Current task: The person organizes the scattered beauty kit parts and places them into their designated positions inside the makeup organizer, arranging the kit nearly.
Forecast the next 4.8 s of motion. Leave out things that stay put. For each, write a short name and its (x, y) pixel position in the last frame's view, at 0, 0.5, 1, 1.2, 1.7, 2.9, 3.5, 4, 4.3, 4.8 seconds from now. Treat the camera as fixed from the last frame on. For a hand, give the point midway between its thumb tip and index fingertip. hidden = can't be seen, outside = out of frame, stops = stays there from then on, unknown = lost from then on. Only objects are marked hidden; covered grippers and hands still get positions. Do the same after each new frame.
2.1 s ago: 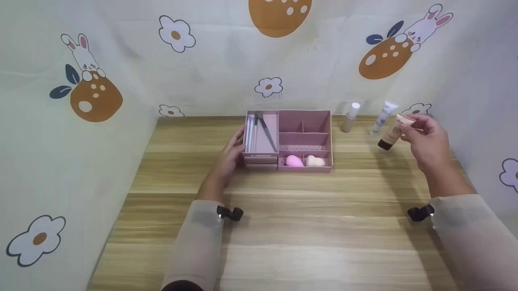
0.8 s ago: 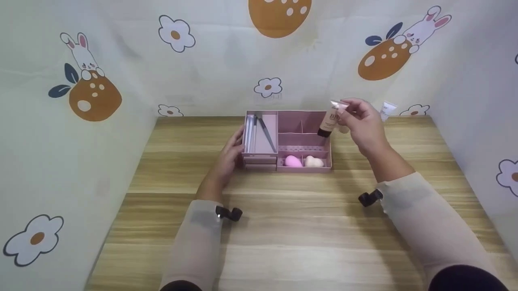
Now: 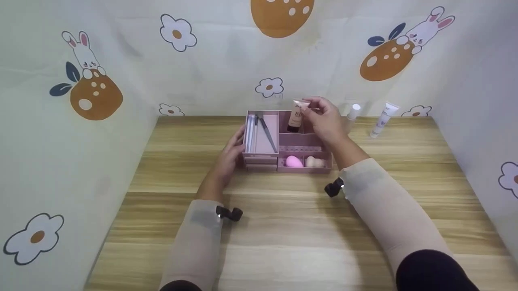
beige BB cream tube with dark cap: (296, 116) (290, 122) (287, 125) stops
right hand: (299, 106) (291, 115) (286, 120) (286, 121) (285, 120) (305, 119) (345, 128) (372, 126) (384, 123) (396, 115)

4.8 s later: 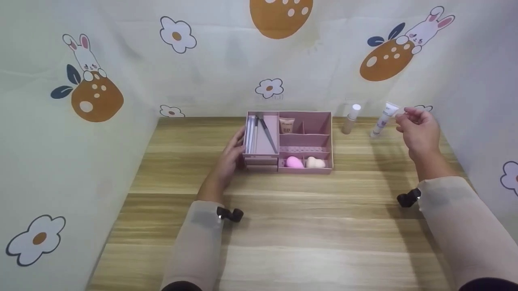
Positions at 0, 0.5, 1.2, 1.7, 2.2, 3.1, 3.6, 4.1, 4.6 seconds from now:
white cosmetic tube: (384, 120) (384, 120) (383, 119) (372, 119) (351, 113) (312, 111) (303, 117) (299, 123) (300, 124)
right hand: (396, 115) (389, 112) (387, 110) (375, 109) (355, 103) (314, 100) (304, 108) (299, 118) (300, 118)

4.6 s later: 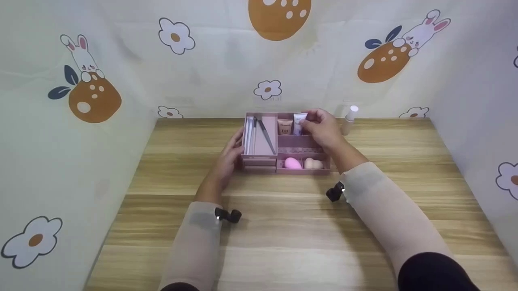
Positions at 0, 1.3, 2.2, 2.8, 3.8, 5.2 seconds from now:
slim beige bottle with white cap: (350, 120) (350, 120) (348, 121) (348, 122) (344, 119) (321, 118)
right hand: (298, 120) (348, 116) (348, 113) (349, 114) (345, 111) (321, 110)

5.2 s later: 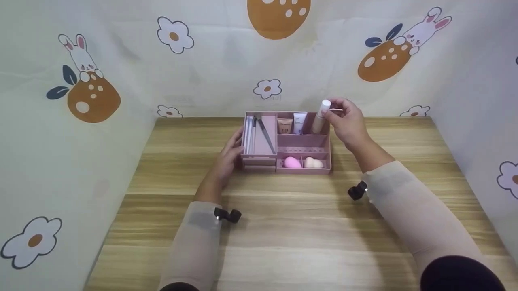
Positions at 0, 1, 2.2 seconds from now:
slim beige bottle with white cap: (321, 117) (315, 125) (315, 127)
right hand: (321, 109) (313, 119) (324, 118)

